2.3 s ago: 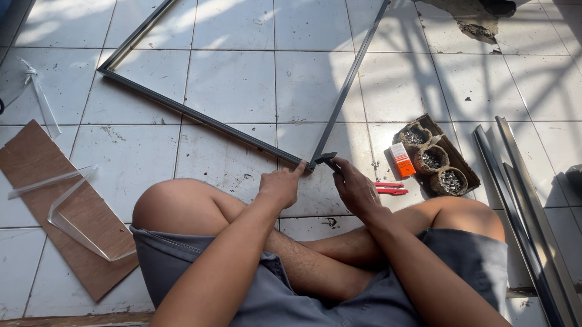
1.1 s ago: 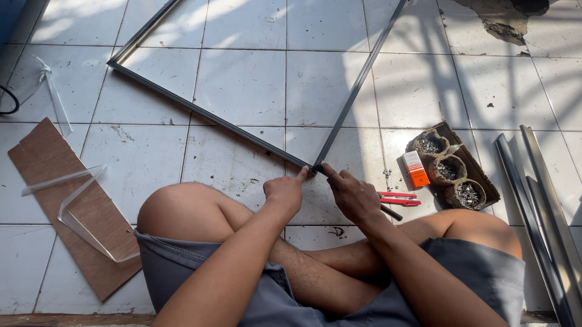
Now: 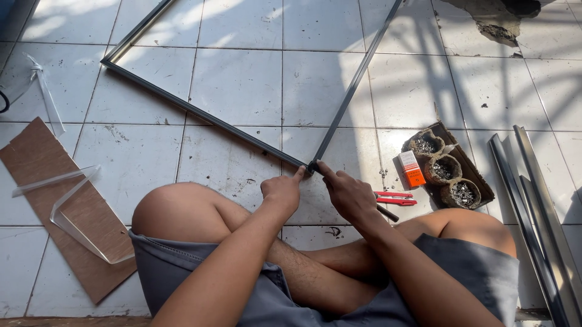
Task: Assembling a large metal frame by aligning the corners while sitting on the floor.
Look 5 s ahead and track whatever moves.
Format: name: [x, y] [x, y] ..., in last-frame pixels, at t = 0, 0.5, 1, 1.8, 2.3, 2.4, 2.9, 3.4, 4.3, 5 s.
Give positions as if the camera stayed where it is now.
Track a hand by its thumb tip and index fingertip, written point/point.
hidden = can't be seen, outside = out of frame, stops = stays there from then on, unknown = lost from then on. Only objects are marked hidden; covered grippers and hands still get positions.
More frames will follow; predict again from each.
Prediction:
small wooden-handled hammer: [351, 190] [350, 188] [348, 188] [342, 192] [339, 221] stops
left hand: [287, 191]/[301, 171] [287, 193]/[301, 171] [288, 191]/[301, 170] [290, 192]/[303, 170] [305, 197]/[312, 176] [308, 193]/[310, 175] [299, 193]/[297, 165] [299, 200]/[299, 164] stops
right hand: [328, 179]/[318, 163] [329, 178]/[325, 159] [328, 177]/[323, 160] [331, 193]/[328, 187] [381, 181]/[378, 179] [406, 177]/[402, 175] [398, 181]/[399, 179] [340, 160]/[339, 149] [317, 166]/[315, 163] [316, 168]/[315, 161]

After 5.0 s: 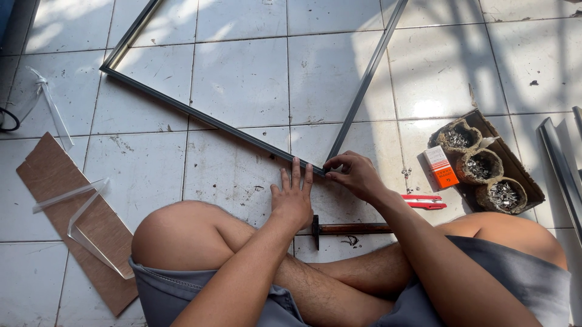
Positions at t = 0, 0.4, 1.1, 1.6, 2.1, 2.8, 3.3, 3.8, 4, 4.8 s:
small wooden-handled hammer: [354, 229] [354, 229] [354, 229] [354, 229] [354, 229] [360, 211] [373, 194] [371, 194] [370, 184] [368, 194]
left hand: [308, 210]/[309, 166] [306, 210]/[309, 167] [307, 211]/[308, 167] [307, 212]/[308, 167] [305, 212]/[307, 169] [305, 202]/[296, 167] [301, 203]/[311, 175] stops
right hand: [326, 175]/[325, 167] [327, 170]/[324, 166] [326, 172]/[322, 167] [326, 171]/[322, 167] [337, 160]/[336, 149] [334, 218]/[336, 206] [348, 186]/[346, 173] [342, 182]/[336, 169] [346, 173]/[340, 154] [341, 185]/[332, 166]

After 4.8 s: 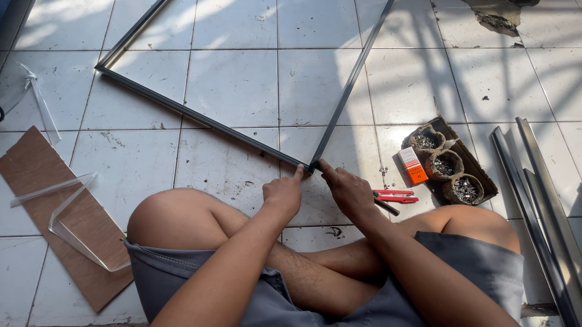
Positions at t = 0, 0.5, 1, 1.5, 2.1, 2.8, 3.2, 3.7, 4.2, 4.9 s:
large rectangular metal frame: [352, 78] [355, 79] [353, 79] [353, 78] [353, 78] [353, 78] [352, 79] [353, 76] [346, 67] [337, 76]
small wooden-handled hammer: [351, 187] [349, 182] [350, 188] [350, 190] [352, 185] [350, 187] [349, 209] [342, 229] stops
left hand: [290, 193]/[300, 169] [291, 193]/[301, 170] [290, 192]/[300, 169] [289, 193]/[300, 170] [290, 192]/[301, 170] [290, 192]/[301, 169] [295, 192]/[307, 165] [305, 194]/[299, 193] [307, 141]/[303, 141] [295, 133]/[278, 119]
right hand: [327, 175]/[319, 159] [327, 167]/[323, 147] [324, 173]/[319, 159] [326, 174]/[319, 158] [326, 172]/[318, 155] [325, 172]/[319, 157] [324, 217]/[327, 213] [312, 216]/[313, 214] [300, 177]/[296, 156] [303, 121]/[319, 100]

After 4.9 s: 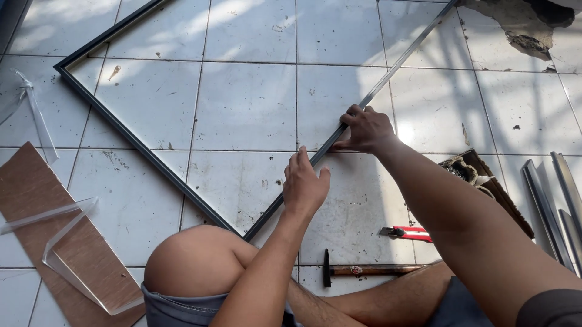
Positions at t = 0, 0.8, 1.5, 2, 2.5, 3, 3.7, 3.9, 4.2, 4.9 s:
large rectangular metal frame: [366, 100] [358, 138] [368, 136] [289, 84] [288, 78] [226, 71] [209, 92] [217, 96] [220, 95] [216, 104]
cardboard tray with three cups of nails: [482, 184] [482, 184] [482, 184] [482, 184] [482, 184] [482, 184] [479, 207] [479, 203] [490, 206] [495, 208]
small orange and white box: [444, 208] [444, 208] [444, 208] [444, 208] [444, 208] [444, 208] [444, 208] [444, 208] [444, 208] [456, 219]
left hand: [324, 169]/[304, 149] [323, 169]/[301, 147] [326, 169]/[302, 147] [326, 169]/[303, 148] [331, 173]/[308, 150] [323, 170]/[302, 148] [335, 224]/[339, 193] [335, 228]/[339, 195] [333, 228]/[339, 195] [351, 240]/[350, 208]
right hand: [327, 148]/[344, 124] [312, 161]/[313, 148] [397, 132]/[416, 124] [363, 125]/[366, 107] [400, 126]/[413, 126] [325, 142]/[329, 136] [440, 205]/[446, 175] [453, 192]/[461, 173] [479, 188]/[491, 175] [445, 213]/[445, 198]

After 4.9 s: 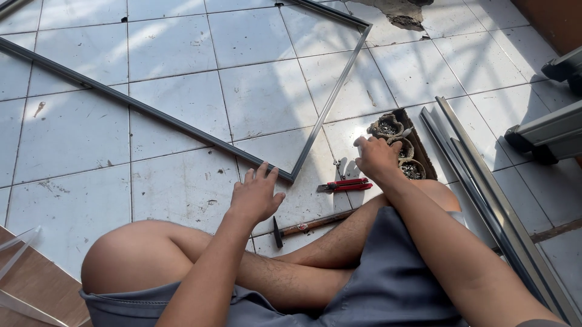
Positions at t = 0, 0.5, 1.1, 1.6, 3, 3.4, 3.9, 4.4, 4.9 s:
small orange and white box: [371, 163] [366, 154] [367, 148] stops
left hand: [281, 195]/[277, 171] [274, 204]/[267, 184] [279, 205]/[282, 174] [277, 204]/[274, 171] [278, 203]/[274, 170] [278, 203]/[275, 170] [278, 200]/[279, 167] [271, 198]/[269, 167] [274, 205]/[273, 173]
right hand: [362, 161]/[360, 149] [337, 162]/[343, 160] [298, 167]/[293, 163] [293, 173]/[290, 170] [296, 175]/[292, 172] [295, 175]/[291, 169] [301, 173]/[296, 161] [290, 176]/[287, 158] [292, 174]/[287, 160]

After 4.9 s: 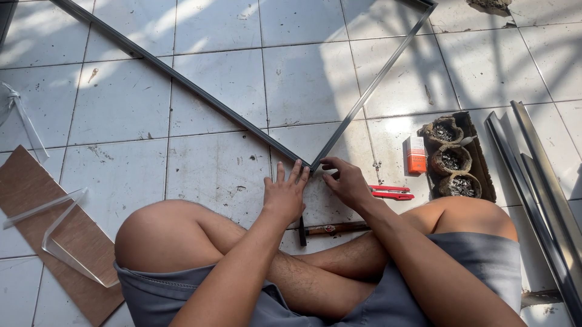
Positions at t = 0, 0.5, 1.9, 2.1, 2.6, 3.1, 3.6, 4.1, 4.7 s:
small wooden-handled hammer: [337, 228] [337, 228] [352, 181] [353, 189] [353, 174] [351, 191] [352, 188] [354, 192] [340, 216]
left hand: [302, 205]/[305, 170] [300, 198]/[298, 163] [290, 195]/[302, 171] [291, 194]/[302, 169] [291, 195]/[302, 170] [290, 194]/[301, 170] [290, 195]/[301, 170] [289, 196]/[301, 171] [303, 201]/[313, 175]
right hand: [325, 175]/[322, 159] [315, 200]/[316, 193] [330, 171]/[328, 152] [326, 178]/[314, 162] [332, 164]/[330, 151] [324, 179]/[317, 169] [323, 178]/[318, 166] [327, 182]/[320, 171] [335, 201]/[332, 197]

